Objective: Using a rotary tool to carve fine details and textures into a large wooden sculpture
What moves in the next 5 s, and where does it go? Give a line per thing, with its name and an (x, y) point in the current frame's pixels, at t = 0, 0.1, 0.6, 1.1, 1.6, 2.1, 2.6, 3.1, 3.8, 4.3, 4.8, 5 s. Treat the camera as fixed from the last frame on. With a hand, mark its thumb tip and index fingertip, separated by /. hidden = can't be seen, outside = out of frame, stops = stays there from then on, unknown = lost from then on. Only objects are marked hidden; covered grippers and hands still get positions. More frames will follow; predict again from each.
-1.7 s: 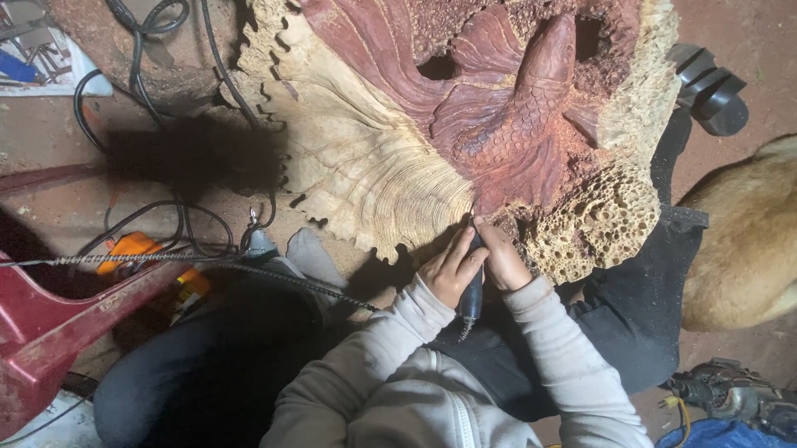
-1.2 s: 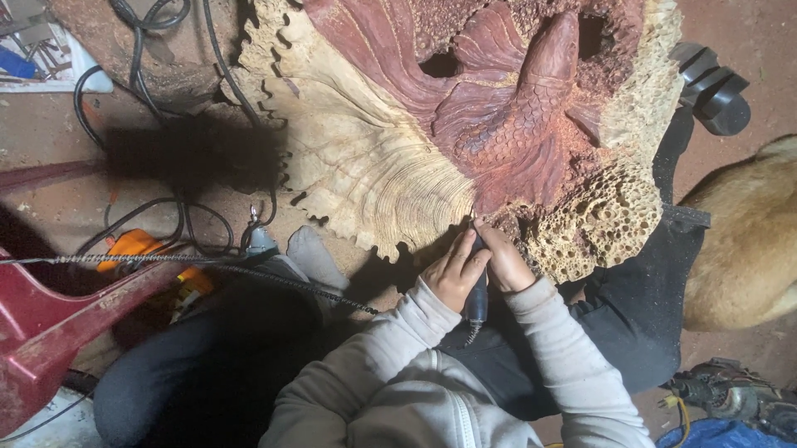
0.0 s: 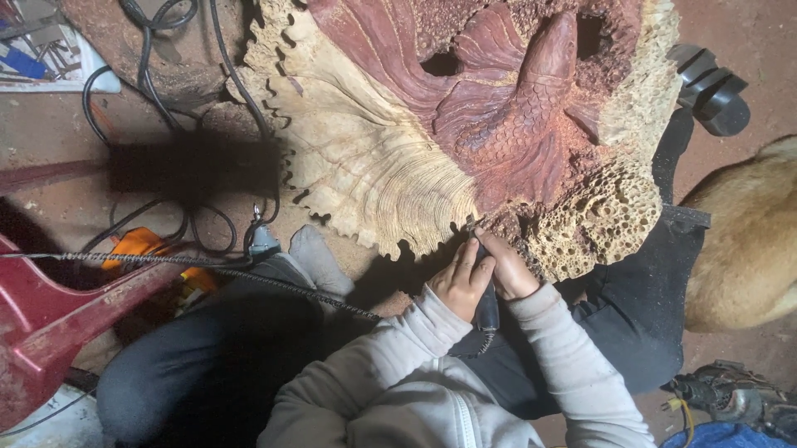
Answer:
black rotary carving handpiece: (487, 296) (488, 296) (467, 304) (459, 295) (437, 283) (426, 286) (426, 288) (424, 293) (427, 248) (453, 291) (443, 271) (443, 265)
thin carving bit: hidden hidden (496, 243) (504, 243) (467, 223) (458, 226) (461, 226) (455, 232) (471, 204) (498, 242) (482, 223) (482, 219)
left hand: (488, 263)/(489, 255) (488, 265)/(490, 258) (445, 315)/(477, 296) outside outside outside outside outside (429, 271)/(411, 273) (442, 305)/(433, 306) (437, 284)/(424, 281) (437, 282)/(422, 280)
right hand: (477, 225)/(466, 243) (480, 228)/(470, 246) (497, 261)/(471, 274) (492, 266)/(466, 272) (461, 245)/(445, 258) (448, 250)/(433, 261) (451, 253)/(437, 264) (446, 258)/(433, 270) (459, 236)/(440, 249) (463, 321)/(474, 325) (444, 288)/(457, 305) (442, 281)/(454, 300)

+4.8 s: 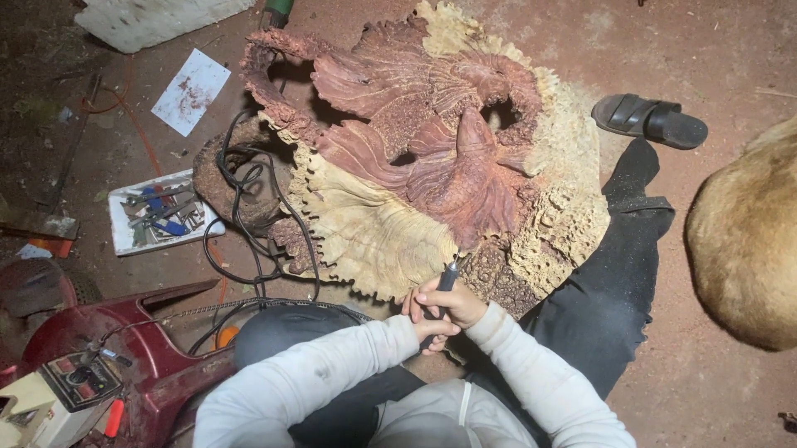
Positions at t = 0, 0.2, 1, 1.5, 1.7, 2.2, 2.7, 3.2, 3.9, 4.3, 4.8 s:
black rotary carving handpiece: (438, 302) (440, 298) (458, 285) (445, 284) (456, 285) (450, 276) (467, 295) (429, 278) (460, 292) (365, 261) (75, 345)
thin carving bit: (456, 256) (455, 255) (461, 259) (447, 267) (441, 271) (424, 280) (485, 226) (415, 274) hidden hidden hidden
left hand: (455, 331)/(443, 331) (455, 330)/(441, 330) (466, 309)/(453, 300) (444, 317)/(433, 319) (451, 341)/(445, 338) (435, 305)/(436, 286) (444, 324)/(452, 306) (424, 308)/(419, 312) (451, 360)/(438, 355) (333, 340)/(329, 309) (40, 419)/(11, 416)
right hand: (415, 292)/(437, 312) (416, 291)/(437, 311) (389, 301)/(412, 327) (433, 267)/(420, 273) (408, 336)/(413, 335) (394, 325)/(399, 326) (480, 224)/(473, 235) (425, 271)/(419, 259) (429, 322)/(418, 323) (424, 295)/(397, 290) (427, 289)/(411, 283)

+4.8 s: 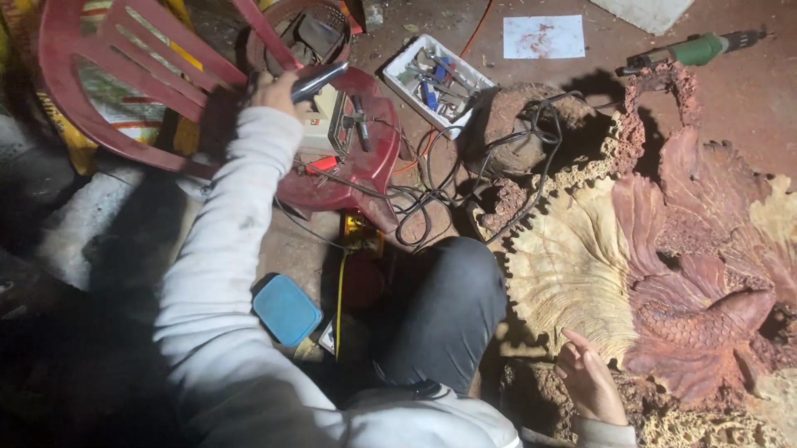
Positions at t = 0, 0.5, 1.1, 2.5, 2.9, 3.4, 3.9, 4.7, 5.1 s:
black rotary carving handpiece: (316, 81) (315, 91) (298, 90) (372, 104) stops
teal rotary grinder: hidden hidden hidden (430, 272) (430, 272) (430, 272) (441, 268) (421, 294) (493, 330)
small steel wrench: hidden hidden hidden hidden hidden (584, 394) (655, 437) outside outside
pointed metal burr bit: hidden hidden hidden hidden (460, 251) (460, 251) (459, 251) (471, 258) (595, 289)
left hand: (302, 107)/(297, 86) (291, 105)/(294, 86) (298, 141)/(298, 106) (398, 255)/(389, 252) (393, 292)/(394, 282) (553, 400)/(564, 373) (460, 275)/(457, 256) (446, 292)/(453, 279) (542, 314)/(565, 340)
right hand: (585, 353)/(568, 332) (575, 357)/(558, 340) (580, 366)/(563, 346) (560, 418)/(567, 381) (579, 386)/(571, 371) (574, 404)/(590, 384) outside/(625, 447) outside outside

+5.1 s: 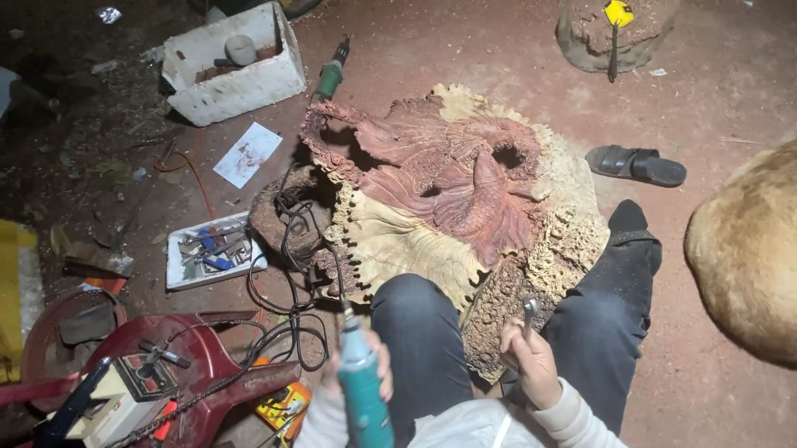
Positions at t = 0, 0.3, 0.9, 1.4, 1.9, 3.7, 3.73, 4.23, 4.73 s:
teal rotary grinder: (362, 388) (441, 388) (476, 369) (474, 377) (484, 380) hidden hidden (484, 396) (467, 395)
small steel wrench: (528, 324) (555, 339) (588, 332) (551, 346) (537, 341) (503, 390) (504, 387) (521, 342) (503, 338)
pointed metal burr bit: (346, 305) (460, 313) (491, 286) (502, 302) (515, 310) hidden hidden hidden (481, 323)
left hand: (336, 359)/(376, 348) (445, 356)/(468, 354) (475, 312)/(504, 327) (493, 330)/(502, 320) (519, 346)/(499, 336) unknown
right hand: (512, 339)/(502, 350) (538, 354)/(522, 364) (591, 354)/(562, 348) (566, 365)/(580, 389) (558, 352)/(567, 386) (467, 370)/(481, 365) (471, 365)/(485, 363) (523, 326)/(531, 334) (514, 324)/(535, 334)

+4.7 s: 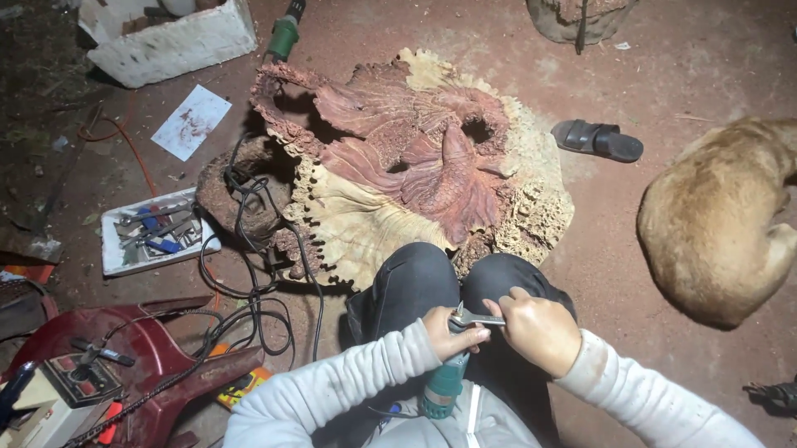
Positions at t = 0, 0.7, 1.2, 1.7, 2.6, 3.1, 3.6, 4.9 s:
teal rotary grinder: (446, 376) (459, 414) (456, 403) (452, 393) (446, 386) stops
small steel wrench: (482, 320) (498, 364) (489, 399) (482, 341) (491, 307) (494, 303) (486, 331) (507, 307)
pointed metal burr bit: (461, 306) hidden hidden hidden hidden hidden (482, 316) (488, 323)
left hand: (480, 339)/(480, 343) (505, 407)/(479, 416) (495, 439)/(462, 428) (491, 395)/(464, 397) (475, 346)/(478, 352) (484, 354)/(486, 337) (496, 349)/(480, 361) (502, 355)/(487, 367)
right hand: (493, 305)/(513, 314) (483, 318)/(499, 325) (470, 355)/(494, 354) (469, 304)/(480, 310) (465, 331)/(469, 330) (469, 335)/(472, 322) (501, 338)/(505, 344) (493, 327)/(493, 323)

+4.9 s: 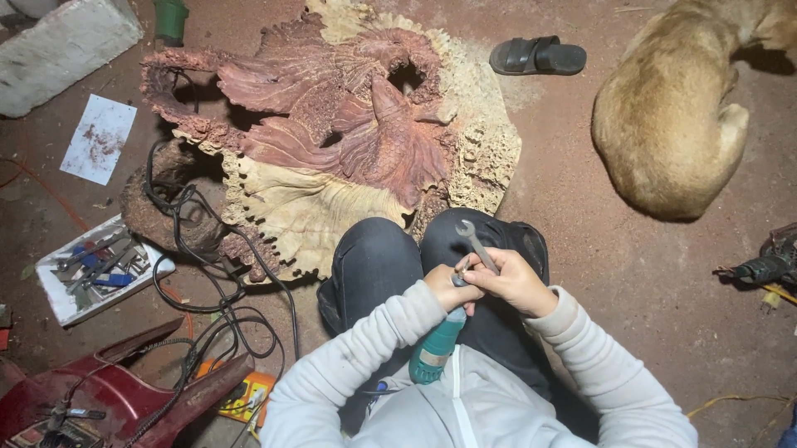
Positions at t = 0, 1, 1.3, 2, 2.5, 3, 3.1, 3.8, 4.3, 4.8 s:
small steel wrench: (479, 249) (479, 246) (479, 247) (492, 248) (474, 268) (477, 236) (478, 236) (476, 247) (496, 289) (481, 250)
right hand: (469, 272)/(468, 267) (470, 261)/(476, 272) (468, 262)/(475, 270) (493, 264)/(483, 273) (481, 274)/(478, 279) (467, 251)/(473, 265) (467, 250)/(473, 265) (467, 263)/(471, 272) (496, 280)/(487, 275) (475, 265)/(473, 266)

